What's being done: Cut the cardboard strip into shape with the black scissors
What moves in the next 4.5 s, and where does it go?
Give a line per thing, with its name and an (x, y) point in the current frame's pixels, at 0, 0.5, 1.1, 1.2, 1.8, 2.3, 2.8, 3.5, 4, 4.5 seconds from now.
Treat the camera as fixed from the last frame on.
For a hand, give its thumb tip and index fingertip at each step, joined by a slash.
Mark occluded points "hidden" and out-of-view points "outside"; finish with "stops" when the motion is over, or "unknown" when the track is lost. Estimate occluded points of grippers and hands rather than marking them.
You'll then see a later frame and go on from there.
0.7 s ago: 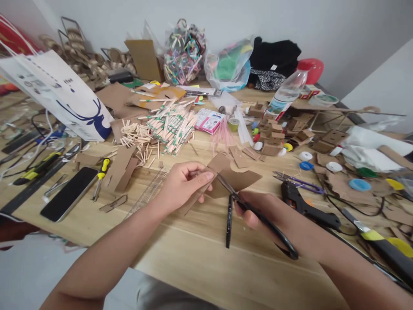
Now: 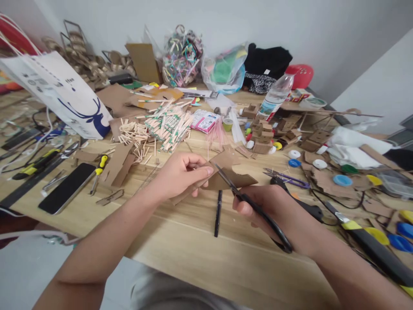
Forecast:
black scissors: (245, 201) (249, 194) (243, 194) (243, 194) (242, 194) (240, 194) (239, 195) (236, 195) (238, 197) (240, 197)
right hand: (232, 206)/(245, 218) (242, 199)/(242, 212) (229, 196)/(231, 210) (228, 197)/(231, 210) (228, 197)/(227, 210) (223, 197)/(226, 211) (220, 194)/(233, 213) (216, 196)/(237, 211) (218, 196)/(236, 213) (220, 193)/(238, 211)

